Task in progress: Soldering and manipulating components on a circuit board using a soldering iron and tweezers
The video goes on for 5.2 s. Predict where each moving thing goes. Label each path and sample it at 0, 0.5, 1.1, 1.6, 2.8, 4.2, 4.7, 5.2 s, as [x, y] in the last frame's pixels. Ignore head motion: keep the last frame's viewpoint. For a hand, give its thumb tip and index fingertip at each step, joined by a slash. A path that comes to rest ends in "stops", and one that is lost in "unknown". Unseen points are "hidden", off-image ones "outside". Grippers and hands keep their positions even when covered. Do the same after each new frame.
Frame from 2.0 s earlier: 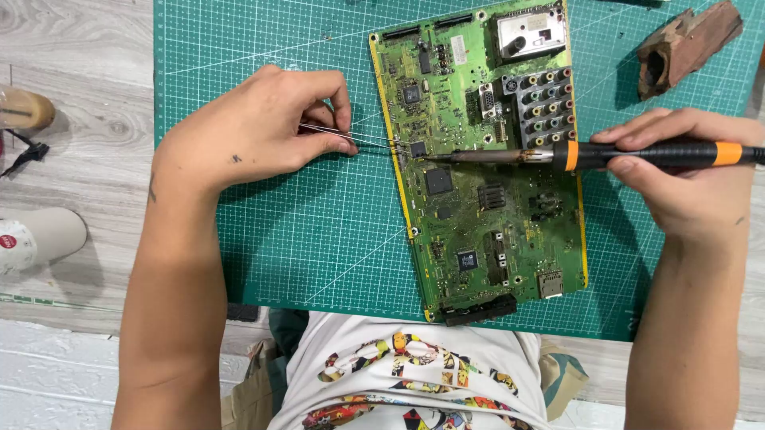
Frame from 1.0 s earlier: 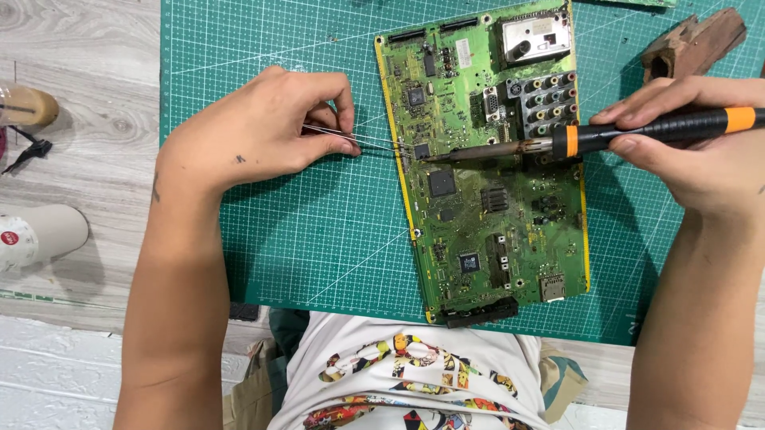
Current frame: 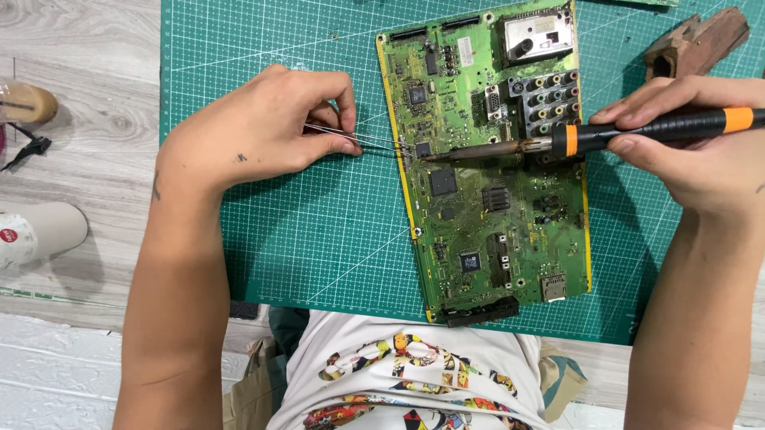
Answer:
black and orange soldering iron: [588, 137] [588, 138] [604, 138] [590, 137] stops
right hand: [609, 134]/[628, 126] [608, 131]/[627, 123] [630, 134]/[649, 120] [614, 135]/[630, 121] [608, 133]/[623, 119] [608, 135]/[628, 127] [611, 134]/[631, 126] [613, 133]/[633, 122]

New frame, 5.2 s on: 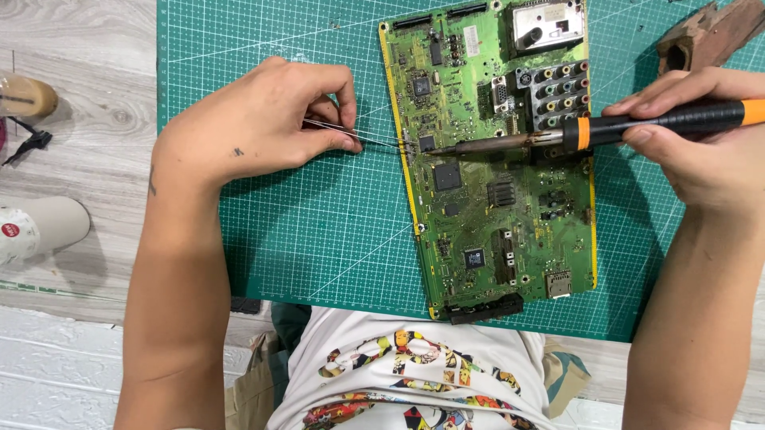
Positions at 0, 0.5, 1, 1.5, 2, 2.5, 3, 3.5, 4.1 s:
black and orange soldering iron: [599, 131] [604, 131] [613, 138] [614, 141] [607, 138] stops
metal tweezers: [355, 133] [358, 134] [373, 134] [378, 153] [380, 155] [369, 156] stops
left hand: [348, 145]/[338, 132] [355, 147]/[343, 134] [347, 132]/[346, 135] [357, 154]/[344, 173] [364, 161]/[358, 164] [349, 161]/[338, 174] [344, 167]/[346, 164] stops
right hand: [624, 125]/[645, 114] [629, 127]/[651, 113] [642, 138]/[663, 121] [647, 141]/[667, 124] [637, 139]/[658, 119] [632, 137]/[654, 123] stops

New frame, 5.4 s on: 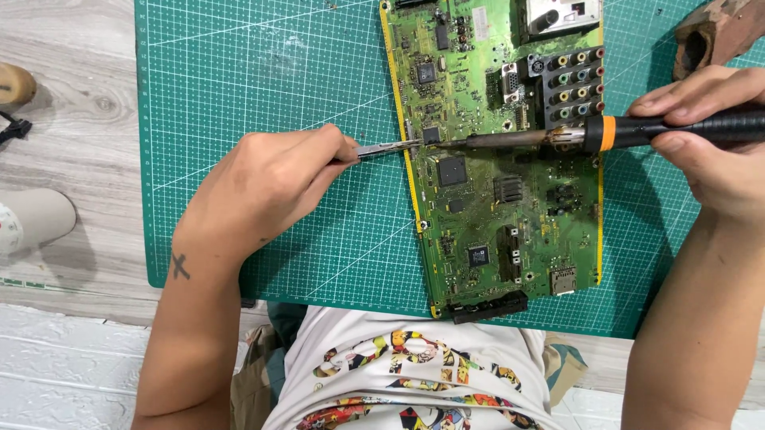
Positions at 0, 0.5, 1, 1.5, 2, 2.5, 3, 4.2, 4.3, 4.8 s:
right hand: [659, 133]/[682, 112] [660, 135]/[683, 114] [659, 133]/[679, 112] [659, 132]/[678, 114] [658, 133]/[676, 118] [657, 131]/[678, 116] [651, 131]/[675, 116] [646, 128]/[670, 110] stops

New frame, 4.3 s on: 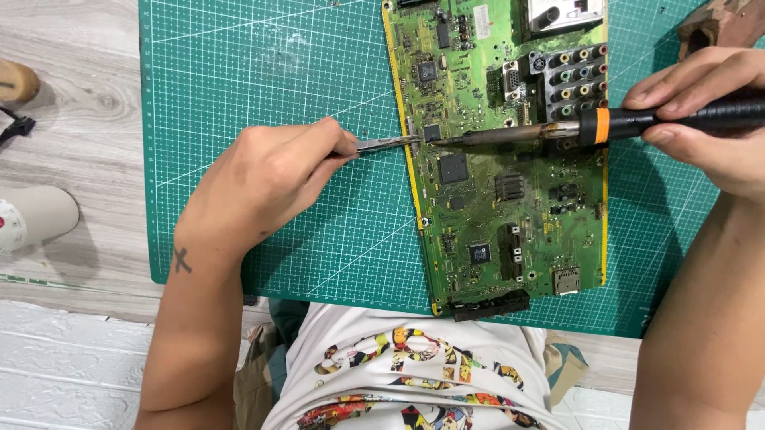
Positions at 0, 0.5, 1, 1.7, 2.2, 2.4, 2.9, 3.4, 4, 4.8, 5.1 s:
black and orange soldering iron: [619, 124] [615, 126] [615, 126] [614, 127] [613, 129] [613, 129] [676, 130] [624, 130] [658, 131] stops
metal tweezers: [365, 146] [363, 144] [361, 143] [361, 142] [361, 143] [361, 143] [373, 147] [368, 142] [374, 149] [383, 151] [393, 152]
left hand: [342, 157]/[338, 154] [342, 155]/[334, 153] [340, 154]/[332, 151] [338, 156]/[331, 153] [340, 156]/[332, 153] [341, 154]/[331, 154] [349, 162]/[348, 157] [345, 156]/[342, 153] [353, 156]/[344, 162] [364, 158]/[355, 165] [373, 163]/[370, 157]
right hand: [649, 125]/[673, 110] [644, 128]/[671, 112] [644, 132]/[669, 114] [641, 132]/[665, 116] [640, 135]/[664, 119] [640, 135]/[664, 120] [712, 131]/[715, 113] [663, 135]/[686, 114] [700, 137]/[715, 117] stops

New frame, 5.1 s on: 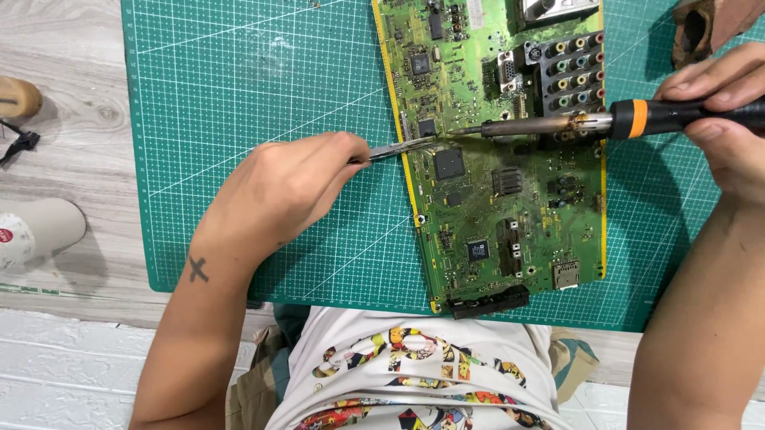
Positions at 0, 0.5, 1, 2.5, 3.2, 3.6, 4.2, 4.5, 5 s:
black and orange soldering iron: [655, 117] [643, 111] [632, 111] [573, 217] [567, 234] [558, 234] [542, 249] stops
metal tweezers: [379, 152] [362, 143] [366, 144] [375, 140] stops
left hand: [360, 163]/[357, 157] [344, 153]/[339, 150] [348, 154]/[344, 152] [354, 151]/[351, 148] stops
right hand: [700, 118]/[714, 100] [687, 108]/[708, 85] [667, 112]/[691, 89] [597, 252]/[605, 234] [573, 259]/[594, 265] [566, 261]/[585, 265] [536, 284]/[554, 276] stops

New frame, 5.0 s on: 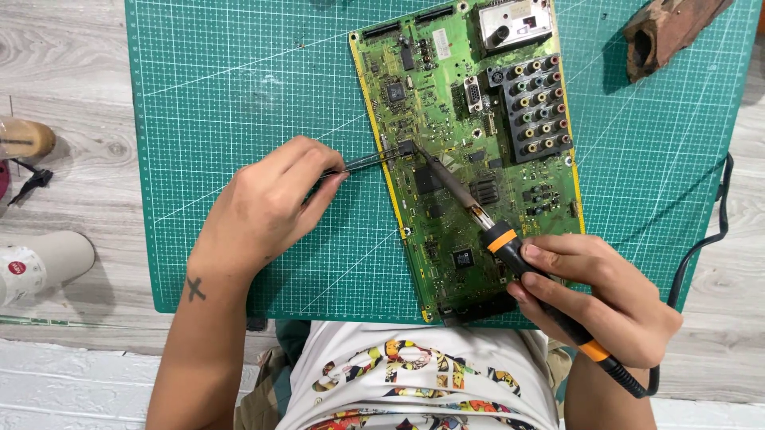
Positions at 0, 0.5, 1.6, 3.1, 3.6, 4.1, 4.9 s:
black and orange soldering iron: [513, 253] [511, 256] [508, 259] [513, 272] stops
right hand: [509, 283]/[524, 280] [509, 284]/[520, 282] [507, 291]/[516, 282] [511, 303]/[520, 298] stops

